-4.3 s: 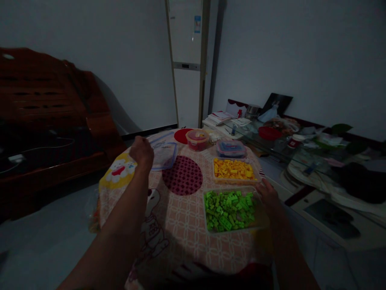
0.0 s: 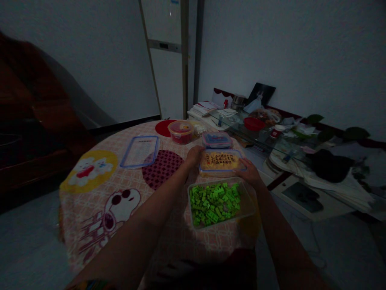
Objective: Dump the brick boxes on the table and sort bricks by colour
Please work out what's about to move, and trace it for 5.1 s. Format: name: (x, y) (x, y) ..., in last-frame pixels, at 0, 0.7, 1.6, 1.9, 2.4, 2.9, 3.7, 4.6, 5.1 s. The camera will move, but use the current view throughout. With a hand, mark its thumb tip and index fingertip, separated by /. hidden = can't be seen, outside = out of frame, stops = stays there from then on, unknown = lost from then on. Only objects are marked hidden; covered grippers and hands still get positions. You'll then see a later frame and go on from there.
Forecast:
clear blue-rimmed lid with writing: (140, 151) (140, 151) (140, 151) (140, 151) (140, 151) (140, 151) (139, 151) (206, 163) (223, 193)
left hand: (202, 154)/(206, 149) (225, 156)/(225, 152) (204, 157)/(202, 146) (206, 157)/(204, 146) (207, 155)/(202, 144) (207, 152)/(202, 142) (156, 165)/(152, 162) (167, 152)/(177, 158) (194, 178)/(196, 172)
right hand: (232, 170)/(236, 161) (223, 174)/(225, 165) (242, 159)/(240, 157) (239, 163)/(237, 159) (239, 162)/(239, 155) (237, 156)/(237, 152) (250, 171)/(249, 170) (263, 170)/(254, 167) (256, 189)/(257, 187)

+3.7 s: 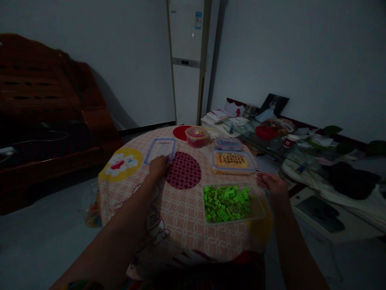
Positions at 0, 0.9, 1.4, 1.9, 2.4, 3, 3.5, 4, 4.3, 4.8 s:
clear blue-rimmed lid with writing: (160, 151) (219, 165) (234, 194) (234, 199) (234, 200) (235, 199) (235, 199) (234, 200) stops
left hand: (173, 165)/(169, 161) (186, 152)/(193, 158) (207, 178)/(209, 173) (208, 185)/(212, 180) (210, 187)/(212, 181) (210, 188)/(212, 181) (211, 186)/(210, 179) (209, 190)/(210, 181) stops
right hand: (261, 176)/(260, 175) (274, 174)/(266, 172) (267, 194)/(268, 192) (265, 201)/(266, 199) (265, 204)/(267, 200) (259, 210)/(264, 203) (263, 198)/(263, 194) (260, 203)/(263, 195) (261, 204)/(262, 196) (257, 194)/(256, 192)

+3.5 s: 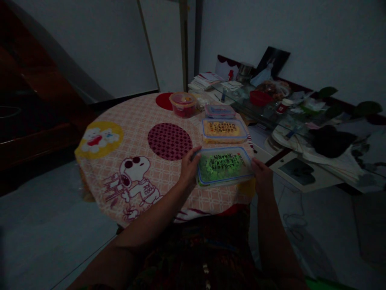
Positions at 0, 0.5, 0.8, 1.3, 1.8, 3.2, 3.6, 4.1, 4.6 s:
left hand: (201, 155)/(200, 148) (200, 159)/(201, 150) (200, 159)/(202, 152) (200, 158)/(201, 149) (217, 162)/(219, 153) (223, 155)/(222, 150) (202, 152)/(200, 144) (204, 160)/(198, 148) (199, 158)/(195, 146)
right hand: (252, 162)/(251, 159) (248, 167)/(251, 160) (249, 168)/(251, 161) (246, 159)/(246, 158) (246, 159)/(243, 165) (215, 172)/(214, 167) (249, 159)/(246, 155) (243, 158)/(241, 153) (243, 158)/(241, 154)

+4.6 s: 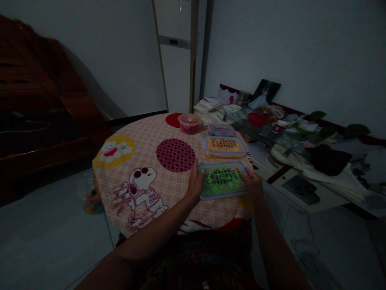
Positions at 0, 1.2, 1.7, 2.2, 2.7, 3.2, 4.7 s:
clear blue-rimmed lid with writing: (223, 179) (224, 180) (225, 179) (224, 176) (220, 171) (219, 172) (202, 172)
clear rectangular plastic box: (223, 182) (224, 182) (225, 181) (224, 179) (220, 174) (219, 174) (202, 174)
pile of green toy bricks: (221, 182) (221, 182) (221, 181) (221, 179) (218, 173) (217, 174) (200, 173)
left hand: (203, 170)/(199, 160) (200, 175)/(194, 186) (201, 176)/(193, 184) (200, 172)/(196, 177) (196, 163)/(194, 163) (199, 171)/(199, 163) (181, 158)/(180, 163)
right hand: (243, 172)/(242, 169) (244, 170)/(246, 177) (245, 167)/(251, 178) (246, 167)/(247, 176) (244, 165)/(244, 170) (244, 172)/(239, 170) (226, 163)/(224, 163)

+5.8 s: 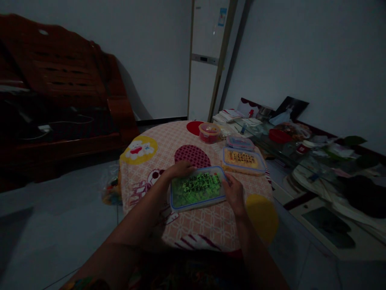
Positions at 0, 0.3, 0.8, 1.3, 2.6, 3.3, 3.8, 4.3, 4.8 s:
clear blue-rimmed lid with writing: (198, 187) (198, 188) (198, 187) (200, 188) (202, 173) (162, 127) (173, 131) (174, 133) (176, 131)
left hand: (198, 170)/(187, 174) (200, 169)/(189, 173) (198, 169)/(190, 172) (200, 168)/(190, 171) (194, 153)/(189, 157) (147, 123)/(148, 125) (183, 129)/(178, 127) (178, 147)/(178, 145) (178, 144)/(176, 140)
right hand: (223, 180)/(221, 174) (223, 178)/(220, 173) (216, 189)/(217, 179) (206, 204)/(196, 195) (214, 194)/(201, 183) (227, 182)/(221, 174) (227, 187)/(221, 179) (225, 191)/(222, 185) (213, 203)/(212, 202)

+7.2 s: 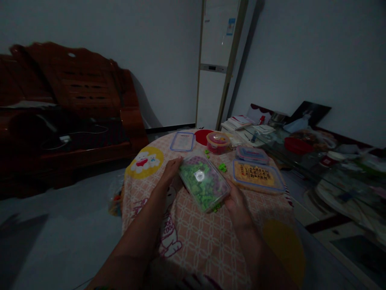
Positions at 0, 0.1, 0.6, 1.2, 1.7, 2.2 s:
clear rectangular plastic box: (204, 183) (205, 183) (205, 184) (240, 179) (259, 211) (269, 221)

